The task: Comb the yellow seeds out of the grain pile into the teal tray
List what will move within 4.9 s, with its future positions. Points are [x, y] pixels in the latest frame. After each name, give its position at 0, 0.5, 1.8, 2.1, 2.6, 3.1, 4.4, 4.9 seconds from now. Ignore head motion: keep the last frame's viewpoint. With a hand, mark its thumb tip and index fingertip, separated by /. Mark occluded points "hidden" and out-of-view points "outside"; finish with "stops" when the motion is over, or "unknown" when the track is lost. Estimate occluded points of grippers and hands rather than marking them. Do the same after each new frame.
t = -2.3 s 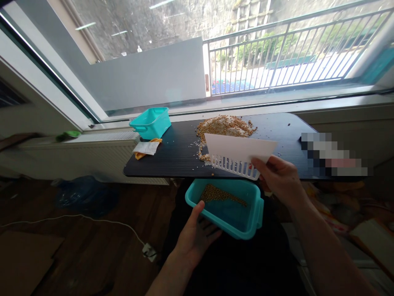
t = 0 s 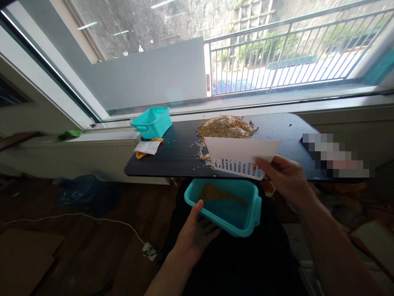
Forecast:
white slotted plastic comb: [240, 157] [238, 154] [241, 147] [235, 150] [233, 153] [236, 157] [230, 157] [253, 144]
right hand: [255, 160]/[254, 160] [251, 156]/[250, 158] [253, 151]/[252, 155] [248, 153]/[248, 158] [247, 155]/[247, 159] [249, 158]/[248, 160] [244, 160]/[245, 163] [261, 149]/[261, 152]

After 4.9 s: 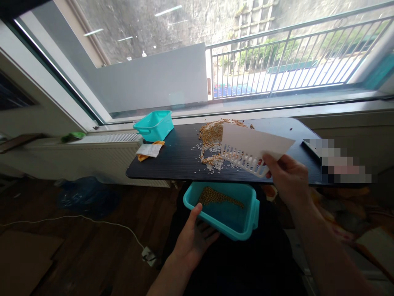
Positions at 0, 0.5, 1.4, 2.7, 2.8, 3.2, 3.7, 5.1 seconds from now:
white slotted plastic comb: [254, 148] [275, 155] [260, 152] [263, 165] [266, 164] [270, 169] [272, 170] [251, 165]
teal tray with yellow seeds: [221, 210] [230, 211] [230, 211] [233, 212] [233, 212] [233, 212] [234, 213] [230, 212]
left hand: [200, 203]/[208, 207] [207, 205]/[216, 210] stops
right hand: [262, 153]/[262, 156] [281, 169]/[278, 167] [268, 160]/[267, 162] [275, 175]/[273, 173] [276, 175]/[275, 174] [283, 180]/[281, 177] [284, 182]/[283, 179] [264, 174]/[262, 171]

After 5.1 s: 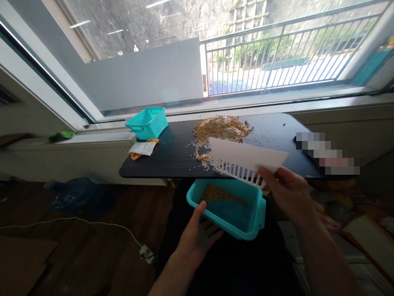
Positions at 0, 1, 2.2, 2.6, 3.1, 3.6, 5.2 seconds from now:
white slotted plastic comb: [245, 160] [263, 151] [259, 163] [261, 158] [257, 148] [246, 152] hidden
right hand: [258, 168]/[256, 166] [272, 160]/[270, 161] [269, 171]/[267, 172] [271, 168]/[269, 168] [268, 158]/[267, 158] [259, 157]/[258, 158] unknown

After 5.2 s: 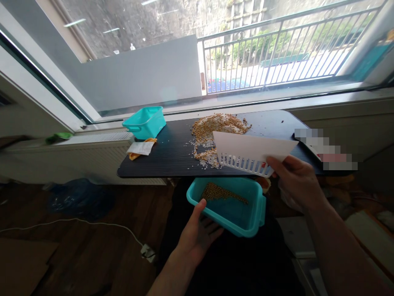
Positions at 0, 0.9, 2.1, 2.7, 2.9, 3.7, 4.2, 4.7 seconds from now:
white slotted plastic comb: hidden [246, 157] [241, 154] [239, 156] [241, 154] [247, 151] [243, 154] [236, 153]

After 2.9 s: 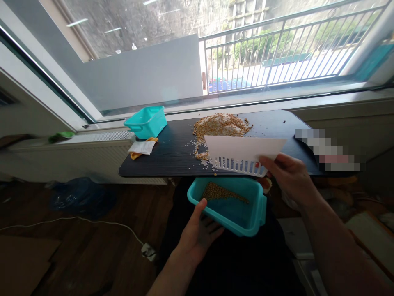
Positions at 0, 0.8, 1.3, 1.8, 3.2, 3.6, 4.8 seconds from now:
white slotted plastic comb: [243, 155] [249, 151] [244, 154] [237, 154] [240, 154] [241, 158] [233, 162]
right hand: [258, 160]/[257, 159] [263, 154]/[262, 156] [260, 157]/[258, 157] [252, 158]/[250, 158] [255, 158]/[253, 156] [256, 161]/[253, 160] [249, 165]/[248, 167]

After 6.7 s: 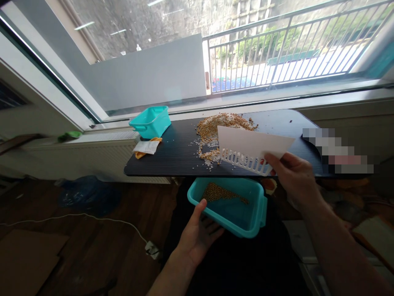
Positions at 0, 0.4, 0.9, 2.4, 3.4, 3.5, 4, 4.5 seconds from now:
white slotted plastic comb: [253, 149] [240, 161] [231, 153] [251, 147] [241, 151] [240, 151] [230, 152] [234, 156]
right hand: [263, 155]/[262, 157] [256, 163]/[256, 167] [245, 157]/[244, 161] [263, 152]/[262, 154] [255, 153]/[255, 157] [254, 153]/[254, 156] [246, 154]/[245, 156] [251, 157]/[249, 159]

